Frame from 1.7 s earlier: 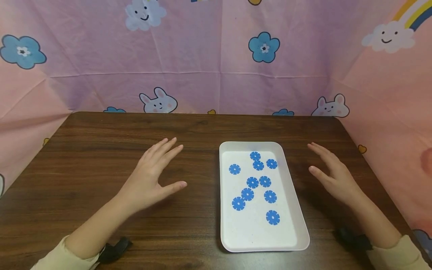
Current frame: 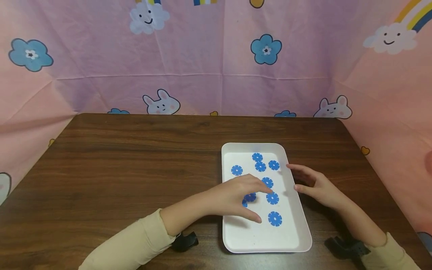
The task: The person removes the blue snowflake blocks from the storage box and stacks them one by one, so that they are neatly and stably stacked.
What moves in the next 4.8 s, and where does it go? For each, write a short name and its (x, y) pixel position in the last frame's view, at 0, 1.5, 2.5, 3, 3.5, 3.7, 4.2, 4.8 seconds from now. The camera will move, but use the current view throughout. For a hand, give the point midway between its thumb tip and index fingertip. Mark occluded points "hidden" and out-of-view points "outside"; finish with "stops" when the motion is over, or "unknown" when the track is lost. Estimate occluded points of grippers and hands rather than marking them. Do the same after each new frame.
blue snowflake block: (275, 219) (275, 219) (272, 210) (260, 202) (243, 195) (235, 193) (214, 186) (196, 180)
left hand: (260, 207) (271, 222) (268, 214) (256, 205) (239, 198) (232, 194) (211, 189) (193, 182)

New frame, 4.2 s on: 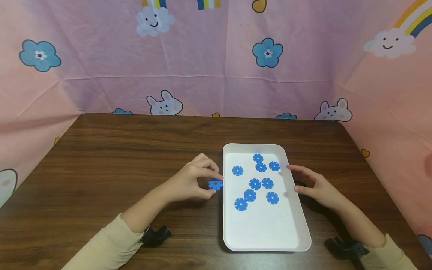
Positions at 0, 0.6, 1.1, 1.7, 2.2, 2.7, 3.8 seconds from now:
blue snowflake block: (216, 184) (198, 179) stops
left hand: (212, 188) (195, 181) (191, 181) (191, 183) (192, 182) (206, 179) (256, 195)

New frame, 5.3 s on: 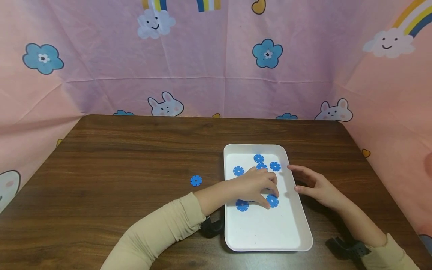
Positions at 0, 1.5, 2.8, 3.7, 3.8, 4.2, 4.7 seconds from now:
blue snowflake block: (273, 200) (262, 189) (212, 177) (195, 179) stops
left hand: (268, 203) (257, 191) (208, 178) (190, 180) stops

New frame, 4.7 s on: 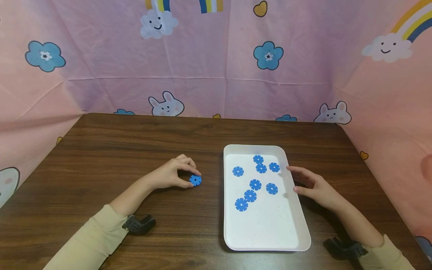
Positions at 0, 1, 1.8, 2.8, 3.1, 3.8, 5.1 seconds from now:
left hand: (191, 182) (191, 182) (191, 181) (226, 183) (237, 187) (257, 187) (266, 193)

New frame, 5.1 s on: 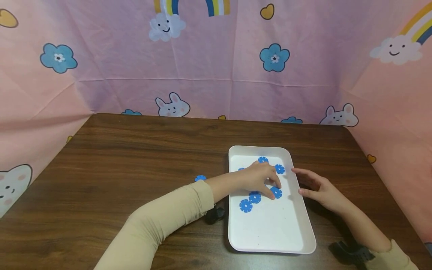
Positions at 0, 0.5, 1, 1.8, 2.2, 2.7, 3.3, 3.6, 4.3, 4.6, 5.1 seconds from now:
blue snowflake block: (276, 193) (275, 192) (274, 188) (257, 186) (245, 183) (226, 177) (210, 174) (203, 176) (201, 178) stops
left hand: (270, 194) (270, 194) (269, 190) (252, 189) (240, 186) (222, 178) (205, 175) (197, 177) (197, 180) stops

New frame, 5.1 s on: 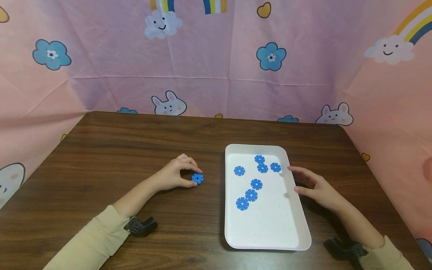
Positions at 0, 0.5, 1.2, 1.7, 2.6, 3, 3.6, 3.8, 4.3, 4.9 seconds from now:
blue snowflake block: (242, 203) (242, 203) (242, 203) (242, 203) (242, 203) (241, 205) (241, 203) (242, 202) (244, 197) (242, 189)
left hand: (194, 179) (194, 179) (216, 178) (236, 197) (239, 208) (237, 209) (237, 206) (238, 205) (240, 200) (237, 193)

